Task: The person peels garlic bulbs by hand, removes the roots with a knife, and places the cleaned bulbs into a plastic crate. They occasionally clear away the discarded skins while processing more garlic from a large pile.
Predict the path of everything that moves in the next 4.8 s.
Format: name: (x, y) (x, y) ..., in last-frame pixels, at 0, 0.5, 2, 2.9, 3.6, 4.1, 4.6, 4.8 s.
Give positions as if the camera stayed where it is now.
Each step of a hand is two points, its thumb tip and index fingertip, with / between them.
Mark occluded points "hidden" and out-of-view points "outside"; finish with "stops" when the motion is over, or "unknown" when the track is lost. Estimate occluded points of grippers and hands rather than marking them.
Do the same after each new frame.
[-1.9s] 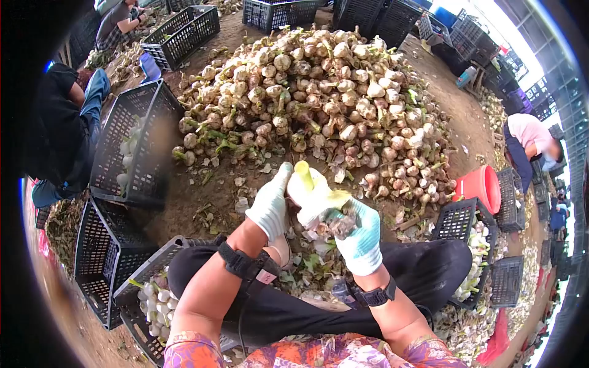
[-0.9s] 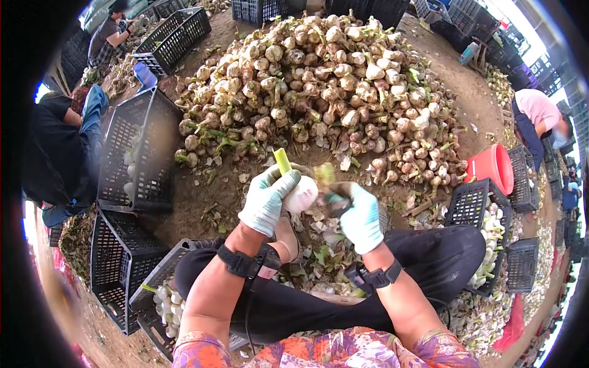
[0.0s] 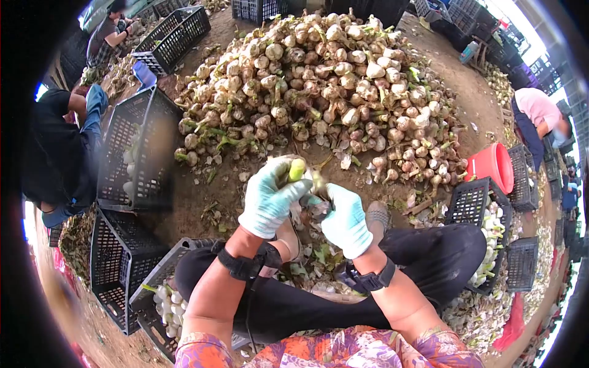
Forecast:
small knife: (318, 208) (313, 209) (332, 191) (351, 206) (353, 203) (350, 211) (352, 214) (313, 236)
garlic bulb with green stem: (298, 187) (264, 173) hidden hidden hidden hidden hidden hidden
garlic bulb with green stem: hidden hidden (311, 182) (319, 208) (317, 186) (309, 180) (313, 199) (302, 196)
left hand: (304, 183)/(300, 166) (241, 144)/(264, 149) (314, 198)/(309, 163) (310, 207)/(323, 178) (297, 177)/(319, 171) (290, 162)/(308, 168) (311, 206)/(308, 157) (307, 185)/(304, 167)
right hand: (317, 200)/(316, 195) (305, 194)/(305, 168) (335, 170)/(329, 162) (349, 197)/(339, 191) (346, 192)/(339, 183) (340, 198)/(334, 187) (348, 204)/(346, 182) (311, 228)/(317, 220)

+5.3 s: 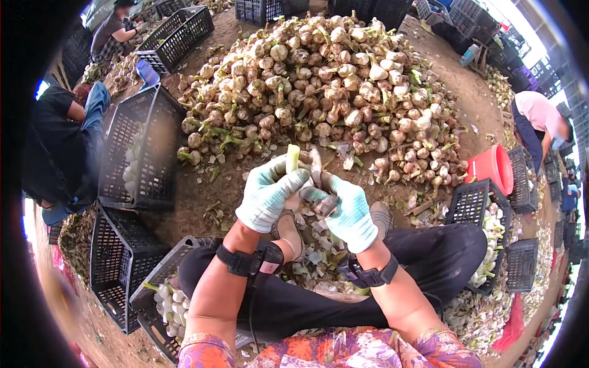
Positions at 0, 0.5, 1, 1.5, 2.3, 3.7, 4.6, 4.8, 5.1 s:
small knife: (325, 205) (335, 210) (341, 212) (327, 221) (293, 143) (343, 186) (355, 192) (350, 199) (360, 192)
garlic bulb with green stem: (295, 189) (302, 190) (299, 194) (276, 183) hidden hidden hidden hidden hidden
left hand: (302, 173)/(306, 162) (310, 178)/(309, 165) (307, 177)/(307, 166) (251, 144)/(279, 146) (215, 131)/(240, 131) (314, 199)/(315, 158) (303, 164)/(306, 160) (313, 184)/(305, 160) (300, 192)/(311, 169)
right hand: (317, 194)/(315, 178) (327, 195)/(324, 179) (329, 201)/(328, 182) (328, 218)/(320, 201) (296, 140)/(299, 137) (342, 181)/(332, 162) (343, 187)/(342, 176) (349, 188)/(343, 179) (355, 176)/(358, 157)

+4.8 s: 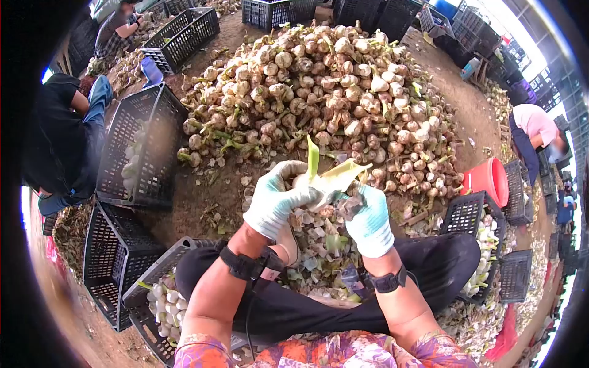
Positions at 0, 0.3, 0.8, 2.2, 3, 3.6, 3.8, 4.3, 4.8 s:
small knife: (349, 207) (359, 201) (339, 196) (321, 163) (345, 207) (341, 197) (341, 197) (341, 203) (342, 203)
garlic bulb with long green stem: (311, 189) (311, 194) (297, 185) hidden hidden hidden hidden hidden hidden
small garlic bulb: hidden hidden hidden (295, 166) (315, 194) (316, 185) (313, 192) (306, 184) (299, 191)
left hand: (314, 191)/(307, 167) (302, 198)/(313, 177) (293, 171)/(299, 161) (285, 187)/(276, 152) (313, 208)/(317, 179) (319, 203)/(314, 166) (320, 203)/(317, 174) (306, 175)/(307, 163) (307, 190)/(308, 175)
right hand: (349, 196)/(343, 187) (354, 185)/(358, 167) (339, 190)/(336, 185) (312, 158)/(306, 151) (338, 201)/(329, 189) (339, 189)/(331, 180) (336, 192)/(331, 184) (339, 193)/(331, 181) (339, 199)/(330, 191)

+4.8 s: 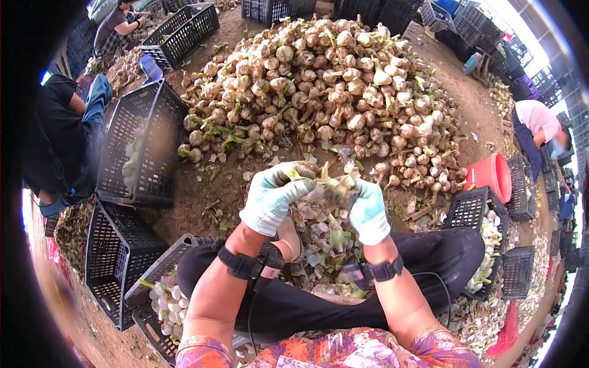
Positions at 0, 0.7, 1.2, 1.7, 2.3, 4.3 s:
small knife: (346, 198) (326, 196) (320, 199) (312, 164) (302, 133) hidden
small garlic bulb: (302, 186) (293, 182) (282, 182) (209, 159) (254, 174) hidden
left hand: (311, 185)/(311, 169) (287, 159)/(299, 166) (277, 154)/(287, 164) (178, 131)/(222, 125) (266, 147)/(269, 144) (278, 172)/(264, 147)
right hand: (343, 194)/(334, 186) (328, 197)/(319, 180) (319, 193)/(315, 183) (309, 163)/(305, 156) (302, 133)/(293, 125) (298, 142)/(291, 143)

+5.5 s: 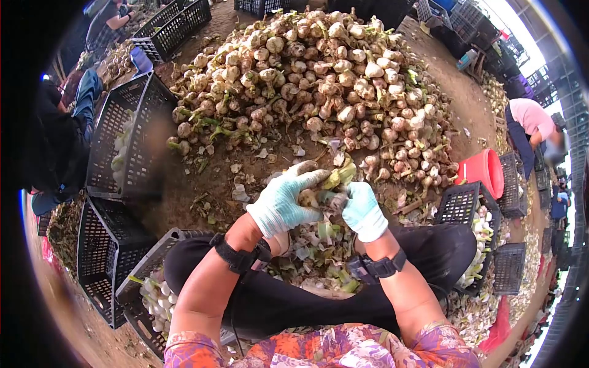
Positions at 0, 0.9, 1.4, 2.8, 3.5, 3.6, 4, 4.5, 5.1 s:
small knife: (336, 201) (348, 203) (355, 204) (310, 225) (305, 232) (321, 209) (354, 168) (326, 140) (319, 151)
garlic bulb with green stem: (315, 196) (305, 175) (310, 198) (290, 194) (278, 196) (280, 205) (267, 223) hidden hidden
left hand: (315, 209)/(320, 171) (297, 164)/(301, 153) (316, 212)/(312, 158) (283, 165)/(305, 161) (284, 165)/(289, 161) (292, 182)/(295, 172) (287, 194)/(297, 196) (183, 122)/(232, 128) (274, 158)/(272, 151)
right hand: (340, 193)/(330, 185) (340, 198)/(333, 185) (349, 196)/(346, 161) (316, 226)/(302, 215) (309, 224)/(292, 207) (325, 198)/(306, 168) (343, 165)/(335, 156) (324, 137)/(325, 135) (332, 135)/(322, 135)

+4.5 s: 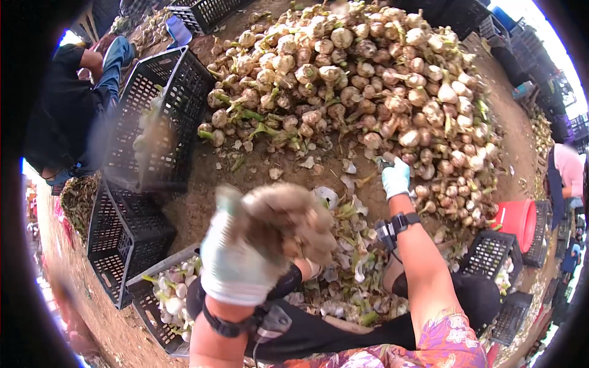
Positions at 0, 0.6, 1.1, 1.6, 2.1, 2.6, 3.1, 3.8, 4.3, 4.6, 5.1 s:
small knife: (383, 165) (376, 181) (390, 262) (406, 285) (405, 283) (416, 296) (410, 273) (393, 285) (387, 262) (387, 277) (387, 268)
garlic bulb with pale stem: hidden (380, 169) (372, 258) (376, 279) (380, 265) (385, 256) (383, 275) (380, 264) (375, 259) stops
left hand: (217, 186)/(301, 206) (340, 217)/(335, 198) (370, 275)/(378, 227) (371, 301)/(394, 254) (380, 268)/(385, 231) (373, 242)/(382, 229) (382, 273)/(389, 246) (387, 269)/(389, 240) (375, 250)/(380, 235) (381, 259)/(385, 237) (376, 250)/(381, 233)
right hand: (382, 161)/(383, 158) (394, 165)/(383, 163) (385, 252)/(383, 245) (401, 284)/(402, 266) (406, 279)/(405, 268) (409, 288)/(415, 273) (399, 270)/(403, 248) (396, 270)/(399, 251) (396, 257)/(397, 239) (383, 273)/(386, 249) (387, 263)/(385, 247)

